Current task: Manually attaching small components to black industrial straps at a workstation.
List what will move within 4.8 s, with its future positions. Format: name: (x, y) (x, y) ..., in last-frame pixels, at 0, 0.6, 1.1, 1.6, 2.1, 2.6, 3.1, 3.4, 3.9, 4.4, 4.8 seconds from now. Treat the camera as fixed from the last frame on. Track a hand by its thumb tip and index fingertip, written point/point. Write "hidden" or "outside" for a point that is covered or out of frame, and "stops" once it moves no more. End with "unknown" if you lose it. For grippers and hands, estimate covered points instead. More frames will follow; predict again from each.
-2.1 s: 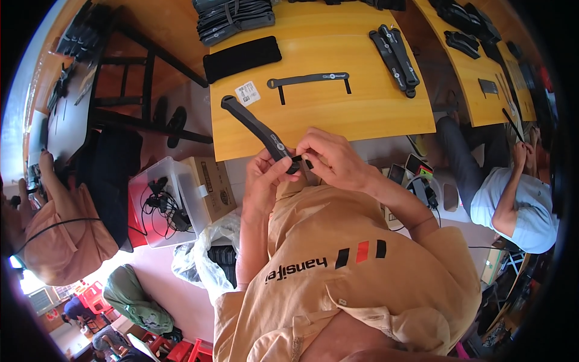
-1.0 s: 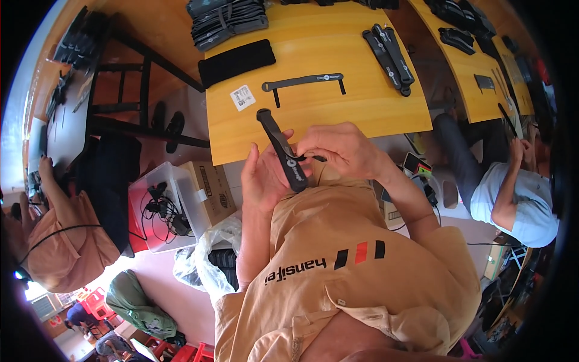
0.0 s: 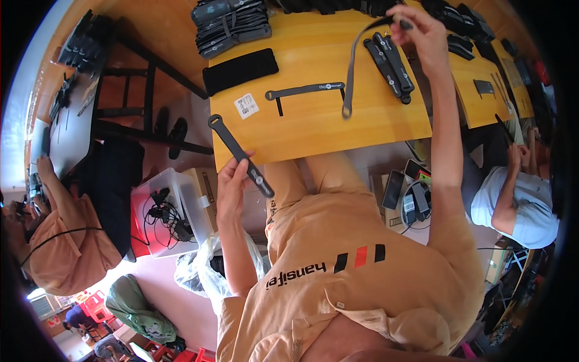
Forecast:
bundle of dark gray straps: (240, 156) (254, 139) (267, 115) stops
dark gray strap with white logo: (355, 50) (359, 116) (319, 127) (309, 99) stops
left hand: (247, 159)/(252, 155) (259, 135)/(247, 121) (294, 137)/(291, 139) (277, 102)/(272, 107) (272, 101)/(270, 103) stops
right hand: (401, 19)/(394, 13) (380, 112)/(372, 102) (359, 118)/(354, 110) (346, 96)/(346, 93) (348, 94)/(347, 92) (347, 93)/(347, 91) (348, 92)/(347, 91) (348, 92)/(347, 91) (352, 97)/(348, 91) (349, 92)/(350, 90) (349, 92)/(350, 90)

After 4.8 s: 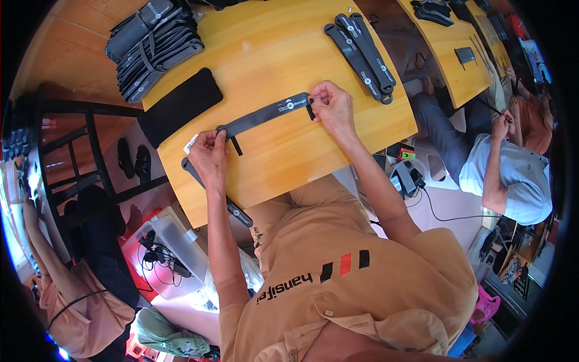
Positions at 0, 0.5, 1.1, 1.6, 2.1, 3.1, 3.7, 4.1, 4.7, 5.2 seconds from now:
bundle of dark gray straps: (227, 203) (227, 203) (227, 203) (227, 203) (227, 203) (206, 216) (207, 265) (222, 256) (216, 256) (215, 268)
left hand: (222, 131)/(220, 136) (222, 130)/(220, 136) (222, 130)/(220, 134) (220, 131)/(215, 133) (270, 142)/(252, 110) (218, 224)/(229, 218) (242, 214)/(245, 204) (253, 210)/(254, 201) (262, 215)/(253, 197) (266, 225)/(253, 201)
right hand: (311, 98)/(313, 96) (311, 97)/(312, 95) (310, 95)/(312, 94) (312, 93)/(312, 91) (286, 133)/(285, 108) (243, 212)/(234, 190) (276, 224)/(266, 223) (282, 223)/(276, 223) (278, 218)/(277, 217) (278, 220)/(274, 224)

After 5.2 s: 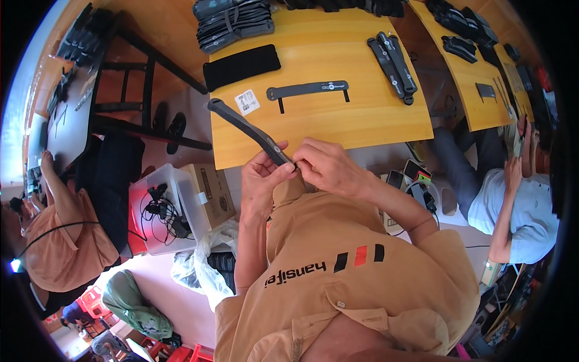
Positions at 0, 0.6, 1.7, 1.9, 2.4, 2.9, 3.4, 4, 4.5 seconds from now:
bundle of dark gray straps: (253, 132) (255, 143) (285, 154) (269, 142) (262, 136) (273, 199) (232, 146) (237, 131) (237, 131)
dark gray strap with white logo: hidden hidden (310, 132) (308, 162) (292, 153) (365, 130) (363, 101) (370, 116) (320, 137)
left hand: (292, 163)/(285, 144) (303, 177)/(296, 155) (296, 185)/(302, 167) (292, 173)/(289, 154) (274, 163)/(278, 158) (249, 213)/(259, 220) (230, 157)/(244, 156) (242, 144)/(237, 145) (310, 146)/(309, 140)
right hand: (304, 160)/(300, 159) (310, 157)/(308, 156) (327, 107)/(323, 103) (332, 123)/(321, 116) (310, 159)/(314, 169) (403, 97)/(399, 101) (414, 92)/(418, 105) (404, 109)/(406, 118) (353, 123)/(350, 126)

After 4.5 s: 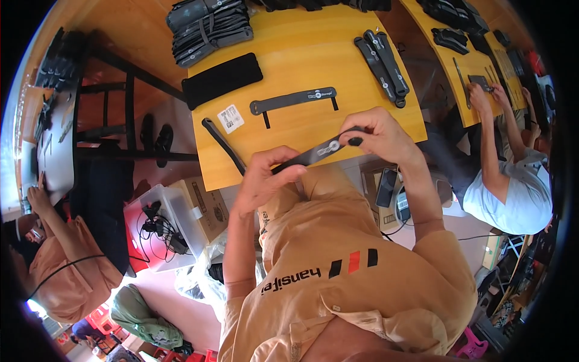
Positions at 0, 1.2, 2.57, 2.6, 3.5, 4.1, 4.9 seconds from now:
dark gray strap with white logo: (310, 157) (295, 106) (295, 104) stops
left hand: (300, 167)/(299, 159) (253, 116)/(249, 117) (253, 115)/(249, 116) (253, 115)/(249, 116) (253, 113)/(249, 115) (254, 113)/(249, 115) (278, 122)/(263, 98)
right hand: (345, 140)/(342, 143) (337, 100)/(336, 99) (339, 97)/(337, 95) (339, 97)/(337, 95) (338, 97)/(339, 96) (339, 98)/(340, 96) (341, 101)/(342, 91)

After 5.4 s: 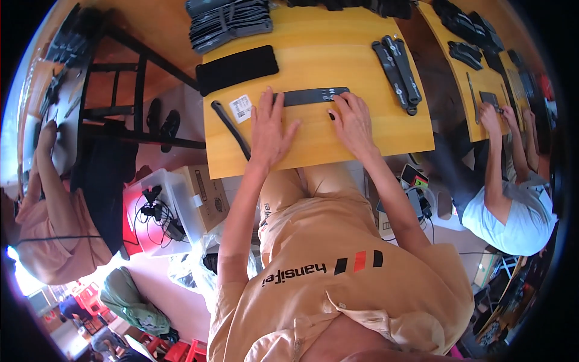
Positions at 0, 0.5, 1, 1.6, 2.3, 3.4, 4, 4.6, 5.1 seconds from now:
bundle of dark gray straps: (235, 134) (239, 133) (245, 142) (256, 141) (256, 142) (269, 168) (265, 171) (284, 170) (284, 181)
dark gray strap with white logo: hidden hidden hidden hidden hidden hidden hidden (296, 171) (280, 210)
left hand: (296, 122)/(281, 95) (227, 172)/(231, 167) (263, 165)/(269, 160) (280, 165)/(280, 161) (281, 170)/(281, 161) (283, 190)/(277, 200) (271, 197)/(276, 209) (269, 205)/(279, 215) (265, 194)/(288, 195)
right hand: (333, 113)/(338, 98) (261, 166)/(265, 158) (291, 177)/(281, 169) (301, 176)/(296, 174) (300, 179)/(296, 176) (291, 192)/(289, 189) (285, 196)/(282, 191) (308, 156)/(314, 170) (286, 208)/(297, 215)

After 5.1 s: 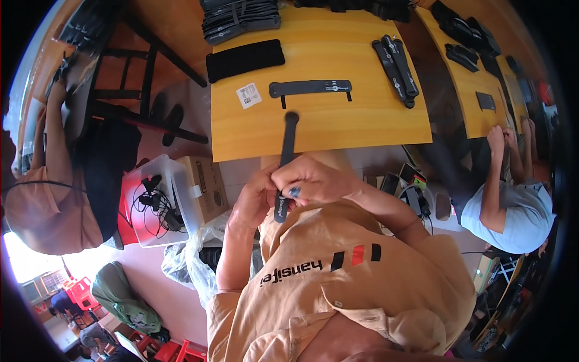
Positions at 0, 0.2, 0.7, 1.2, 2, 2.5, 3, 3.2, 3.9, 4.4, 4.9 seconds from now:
bundle of dark gray straps: (286, 163) (282, 157) (286, 179) (225, 149) (243, 130) stops
dark gray strap with white logo: (282, 186) (281, 184) (343, 116) (393, 94) (365, 118) (324, 124) (313, 104) (311, 99) stops
left hand: (267, 173)/(290, 175) (268, 166)/(290, 175) (262, 185)/(282, 198) (224, 152)/(237, 151) (255, 129)/(237, 119) (298, 137)/(294, 134) (274, 106)/(274, 108) (273, 101)/(271, 103) stops
right hand: (289, 184)/(299, 191) (284, 184)/(294, 189) (385, 74)/(375, 77) (420, 88)/(418, 99) (381, 121)/(378, 114) (367, 115)/(361, 107) (354, 101)/(354, 102) (351, 97)/(351, 97) (355, 102)/(352, 94) stops

